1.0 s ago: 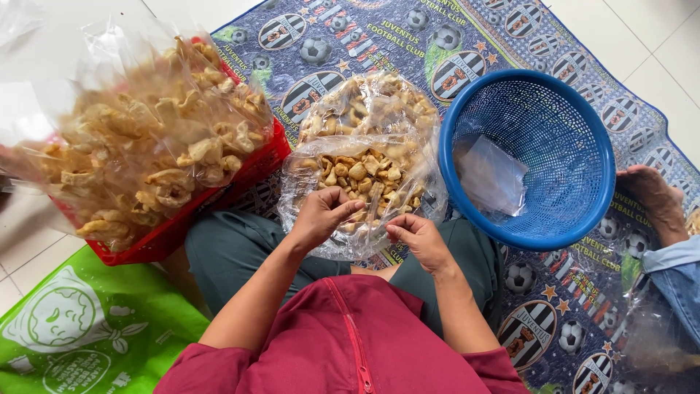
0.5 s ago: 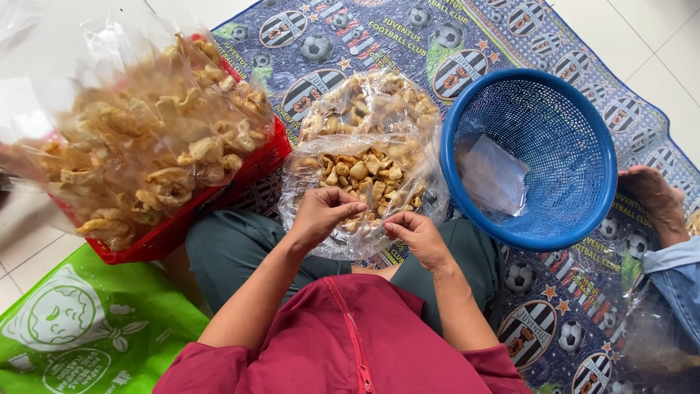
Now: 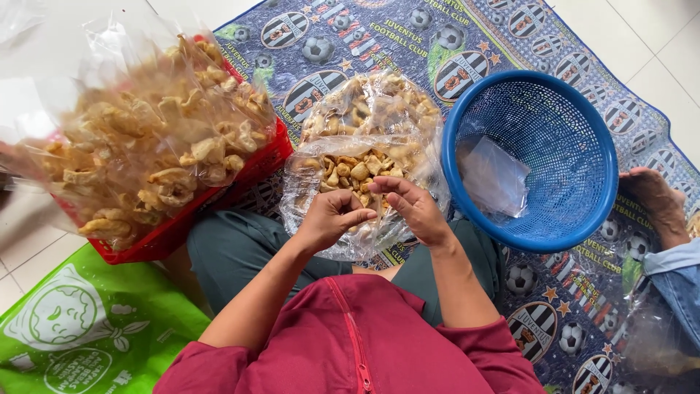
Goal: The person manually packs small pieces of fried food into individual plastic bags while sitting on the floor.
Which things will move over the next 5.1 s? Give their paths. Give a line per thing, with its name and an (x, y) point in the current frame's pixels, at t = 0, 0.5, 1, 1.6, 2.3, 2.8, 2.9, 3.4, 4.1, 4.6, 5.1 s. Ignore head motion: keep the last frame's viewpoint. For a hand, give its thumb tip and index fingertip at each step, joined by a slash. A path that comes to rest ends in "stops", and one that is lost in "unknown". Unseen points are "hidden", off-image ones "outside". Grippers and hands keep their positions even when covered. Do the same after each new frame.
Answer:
small clear plastic bag: (375, 209) (369, 206) (367, 205) (365, 205) (348, 189) (340, 201) (337, 213) (339, 212) (325, 197) stops
left hand: (376, 215)/(363, 219) (374, 217)/(357, 217) (366, 209)/(355, 215) (363, 205)/(354, 209) (370, 210)/(358, 214) (319, 182)/(305, 183) (318, 183)/(319, 187) (306, 184)/(325, 186) (281, 178)/(293, 176) (279, 179)/(291, 176) (284, 178)/(298, 174)
right hand: (387, 195)/(375, 179) (373, 204)/(367, 197) (375, 209)/(378, 209) (356, 225)/(352, 220) (362, 227)/(355, 225) (337, 244)/(332, 203) (332, 257)/(325, 217) (333, 261)/(327, 228) (379, 172)/(377, 168) (369, 170)/(374, 178) (395, 184)/(402, 171)

